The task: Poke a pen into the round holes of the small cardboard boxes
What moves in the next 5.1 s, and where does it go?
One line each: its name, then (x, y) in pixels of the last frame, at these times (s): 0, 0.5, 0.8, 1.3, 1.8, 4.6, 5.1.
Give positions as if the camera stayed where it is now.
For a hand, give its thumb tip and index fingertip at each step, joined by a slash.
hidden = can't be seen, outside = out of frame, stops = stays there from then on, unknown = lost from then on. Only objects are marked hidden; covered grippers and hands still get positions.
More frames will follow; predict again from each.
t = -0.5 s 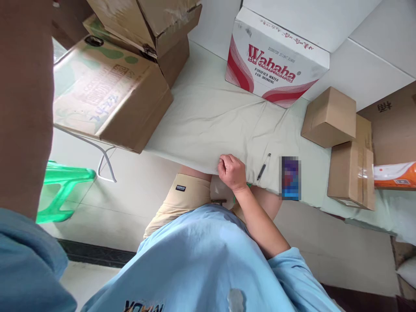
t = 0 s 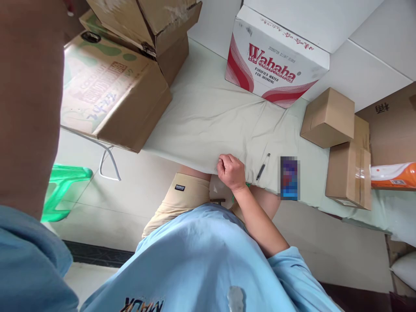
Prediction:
small rectangular cardboard box: (175, 75) (212, 146) (213, 159) (211, 156) (222, 169) (257, 201) (268, 198)
right hand: (222, 160)/(218, 161) (256, 150)/(252, 149) (262, 155)/(253, 157) (252, 157)/(249, 154) (270, 177)/(262, 174) (298, 203)/(296, 192) unknown

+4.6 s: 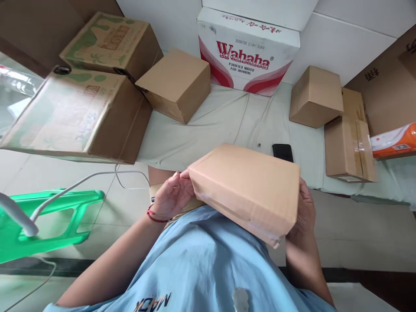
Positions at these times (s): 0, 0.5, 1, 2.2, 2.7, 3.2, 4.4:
pen with black grip: (259, 146) (259, 146) hidden hidden hidden hidden (202, 127)
small rectangular cardboard box: (246, 191) (252, 185) (275, 187) (248, 179) (221, 167) (212, 165) (217, 167)
left hand: (179, 172)/(198, 176) (202, 189)/(206, 176) (218, 198)/(223, 191) (198, 200)/(198, 190) (185, 198)/(188, 198) (203, 187)/(209, 179) (216, 187)/(219, 169)

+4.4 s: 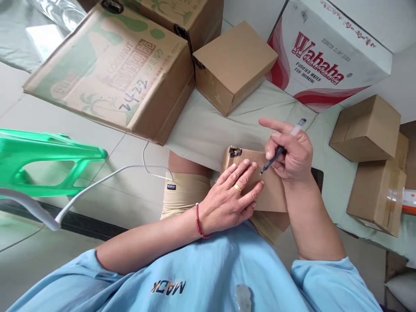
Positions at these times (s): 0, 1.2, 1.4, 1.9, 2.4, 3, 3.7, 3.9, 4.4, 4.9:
pen with black grip: (283, 146) (267, 148) (266, 148) (268, 147) (271, 144) (279, 139) (268, 148) stops
right hand: (273, 129)/(260, 122) (250, 150)/(247, 155) (249, 150)/(246, 154) (250, 150)/(249, 155) (254, 147)/(253, 152) (261, 141)/(259, 146) (251, 149)/(248, 155) (248, 151)/(245, 154) (249, 150)/(245, 154) (245, 149)/(244, 151)

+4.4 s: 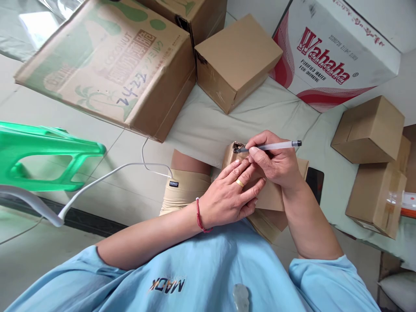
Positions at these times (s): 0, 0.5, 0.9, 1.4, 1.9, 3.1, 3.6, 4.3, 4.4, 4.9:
black smartphone: (315, 185) (315, 185) (315, 185) (315, 185) (317, 190) (287, 207) (261, 194) (339, 195) (325, 197) (313, 178)
pen with black grip: (269, 147) (267, 147) (383, 143) (362, 176) (345, 204) stops
small rectangular cardboard box: (265, 179) (265, 179) (265, 180) (267, 176) (268, 176) (275, 175) (285, 176) (272, 175) stops
left hand: (254, 199)/(266, 181) (255, 200)/(265, 182) (244, 206)/(263, 190) (247, 202)/(266, 185) (235, 198)/(253, 189) (241, 196)/(253, 190) (241, 197)/(254, 191) (240, 195)/(259, 186) (240, 195)/(260, 186) (246, 206)/(251, 183)
right hand: (252, 150)/(247, 153) (248, 149)/(246, 151) (366, 128)/(359, 124) (300, 188)/(301, 176) (297, 191)/(320, 191) (249, 191)/(280, 174) (240, 187)/(272, 170) (316, 193)/(338, 198) (307, 192)/(327, 196) (294, 185)/(304, 177)

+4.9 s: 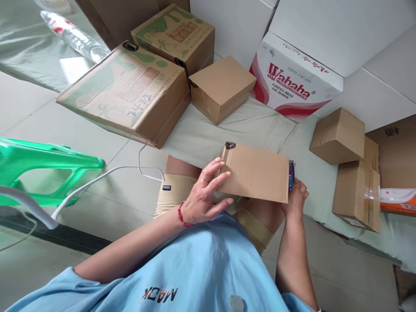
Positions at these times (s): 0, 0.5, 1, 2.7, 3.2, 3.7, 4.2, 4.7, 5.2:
small rectangular cardboard box: (254, 172) (246, 170) (244, 184) (332, 181) stops
small rectangular cardboard box: (222, 88) (222, 88) (222, 88) (223, 88) (221, 109) (220, 135) (218, 167) (231, 168) (245, 169)
left hand: (230, 198)/(231, 175) (214, 176)/(216, 161) (209, 188)/(212, 156) (213, 81)/(198, 84) unknown
right hand: (280, 186)/(289, 178) (280, 189)/(272, 177) (267, 216)/(269, 187) (306, 212)/(304, 212) (299, 208)/(296, 209) (295, 205)/(292, 207) (284, 193)/(280, 192) (263, 186)/(263, 180) (283, 185)/(276, 186)

